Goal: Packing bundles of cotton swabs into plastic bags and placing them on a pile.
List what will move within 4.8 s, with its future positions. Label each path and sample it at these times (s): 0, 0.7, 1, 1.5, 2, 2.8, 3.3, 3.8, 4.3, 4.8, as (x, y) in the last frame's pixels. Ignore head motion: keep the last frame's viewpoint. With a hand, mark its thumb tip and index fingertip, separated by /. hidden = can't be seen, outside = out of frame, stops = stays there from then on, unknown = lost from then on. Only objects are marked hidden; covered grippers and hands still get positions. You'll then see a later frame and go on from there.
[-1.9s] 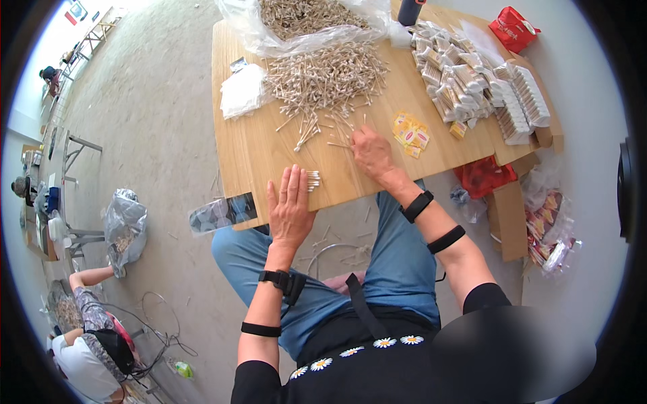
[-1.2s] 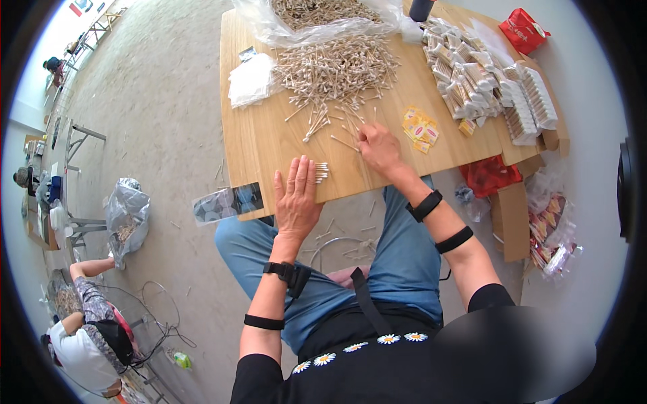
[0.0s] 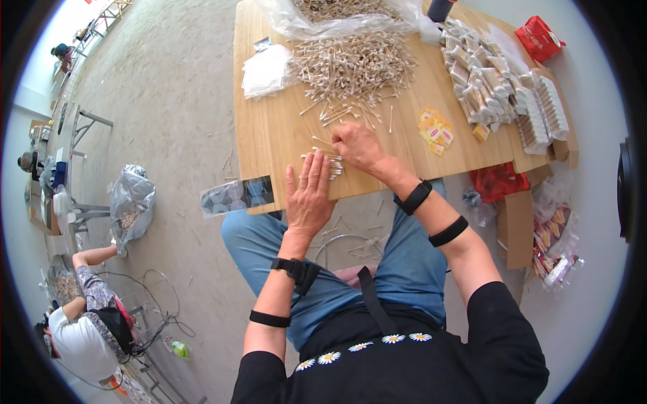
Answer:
bundle of cotton swabs: (330, 166) (330, 165) (327, 164) (323, 163) (324, 165) (316, 165) (317, 169) (328, 170) (326, 167) (319, 168)
yellow paper label: hidden hidden hidden hidden hidden hidden hidden hidden (426, 117) (336, 192)
right hand: (339, 143)/(341, 141) (375, 126)/(380, 124) (397, 137)/(397, 136) (332, 155)/(330, 153) (335, 202)/(330, 152) (328, 196)/(320, 155) (422, 141)/(432, 135) (445, 136)/(457, 145) (415, 135)/(417, 132) (339, 193)/(342, 188)

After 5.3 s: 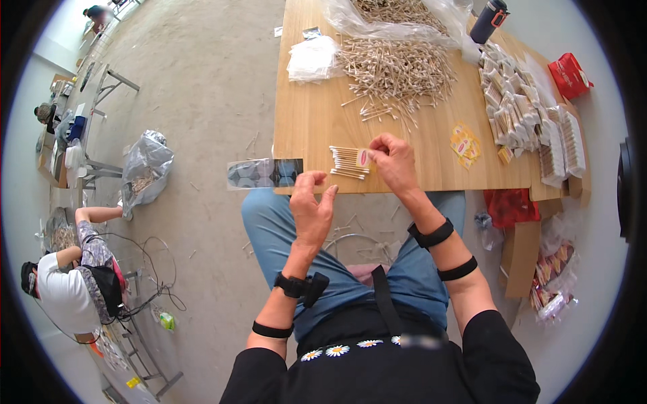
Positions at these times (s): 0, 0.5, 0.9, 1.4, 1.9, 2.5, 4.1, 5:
yellow paper label: (364, 158) (386, 149) stops
left hand: (335, 190)/(323, 177) (342, 202)/(325, 139) unknown
right hand: (370, 152)/(372, 150) (354, 215)/(375, 162) (348, 205)/(366, 155) (352, 205)/(359, 156) (352, 205)/(360, 157) (349, 208)/(352, 163) (356, 212)/(359, 169) (350, 201)/(364, 152)

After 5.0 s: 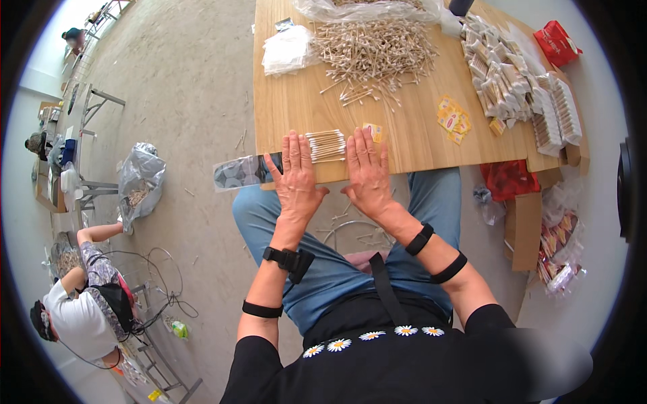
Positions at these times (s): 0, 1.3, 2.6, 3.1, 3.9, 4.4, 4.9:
yellow paper label: (373, 132) (373, 132) (333, 168) (328, 157) (328, 144) (333, 145) (327, 146)
left hand: (327, 190)/(301, 137) (336, 182)/(322, 133) (329, 168)/(320, 159) (317, 162)/(312, 146) (328, 192)/(301, 140) (342, 198)/(327, 137) (345, 204)/(325, 146)
right hand: (343, 188)/(351, 138) (336, 186)/(336, 138) (332, 163)/(336, 159) (329, 151)/(334, 149) (331, 162)/(336, 126) (342, 146)/(347, 141) (338, 147)/(339, 139)

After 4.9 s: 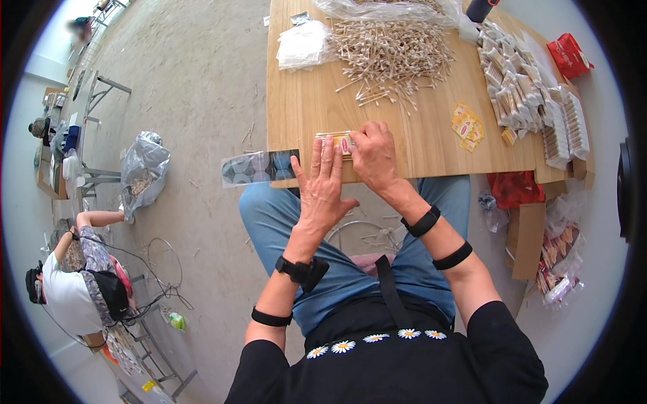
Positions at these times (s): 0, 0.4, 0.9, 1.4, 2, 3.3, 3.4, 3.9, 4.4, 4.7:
left hand: (355, 205)/(338, 146) (335, 191)/(315, 131) (336, 192)/(321, 137) (336, 192)/(317, 138) (330, 189)/(319, 138) (328, 186)/(326, 142) (326, 186)/(325, 142) (325, 181)/(326, 144) (329, 185)/(326, 142) (301, 191)/(280, 159)
right hand: (351, 147)/(353, 139) (347, 180)/(338, 120) (348, 190)/(337, 137) (341, 189)/(335, 137) (340, 175)/(335, 139) (345, 188)/(347, 142) (348, 193)/(353, 145) (343, 197)/(345, 152) (337, 184)/(335, 142) (339, 186)/(337, 142)

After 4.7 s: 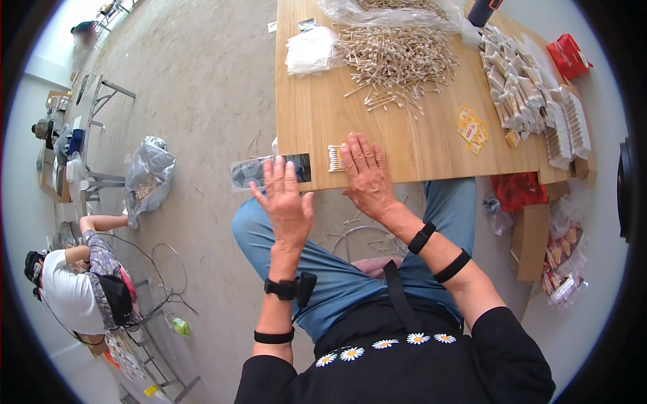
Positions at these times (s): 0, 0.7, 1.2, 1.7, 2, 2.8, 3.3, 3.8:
bundle of cotton swabs: (340, 159) (340, 158) (341, 158) (340, 159) (340, 157) (341, 157) (341, 157) (296, 167)
yellow paper label: (342, 159) (342, 158) (342, 158) (341, 159) (340, 157) hidden hidden (297, 167)
small clear plastic bag: (249, 175) (249, 175) (249, 175) (249, 175) (249, 175) (272, 171) (273, 169) (246, 173)

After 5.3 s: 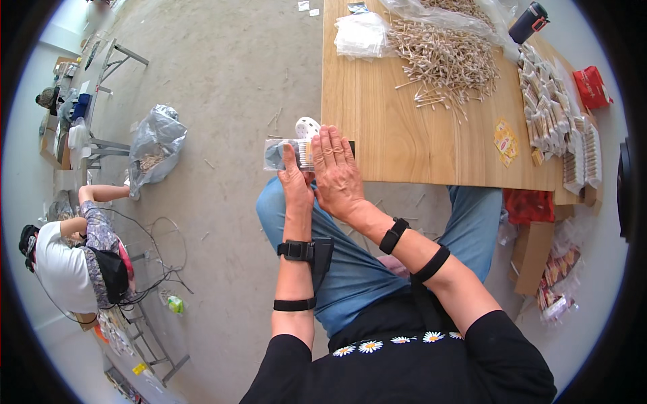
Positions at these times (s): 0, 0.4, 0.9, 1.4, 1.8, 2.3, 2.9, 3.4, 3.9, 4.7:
left hand: (288, 144)/(301, 147) (289, 144)/(296, 141) (294, 144)/(307, 154) (290, 144)/(304, 154) (289, 144)/(302, 150) (289, 147)/(304, 145) (295, 167)/(306, 178) (394, 178)/(388, 147) (386, 170)/(385, 136) (373, 204)/(375, 164)
right hand: (315, 176)/(318, 135) (310, 173)/(313, 136) (326, 186)/(336, 141) (327, 182)/(337, 141) (323, 182)/(335, 142) (317, 174)/(335, 143) (339, 176)/(350, 133) (408, 155)/(425, 126) (442, 173)/(456, 157) (535, 41)/(554, 47)

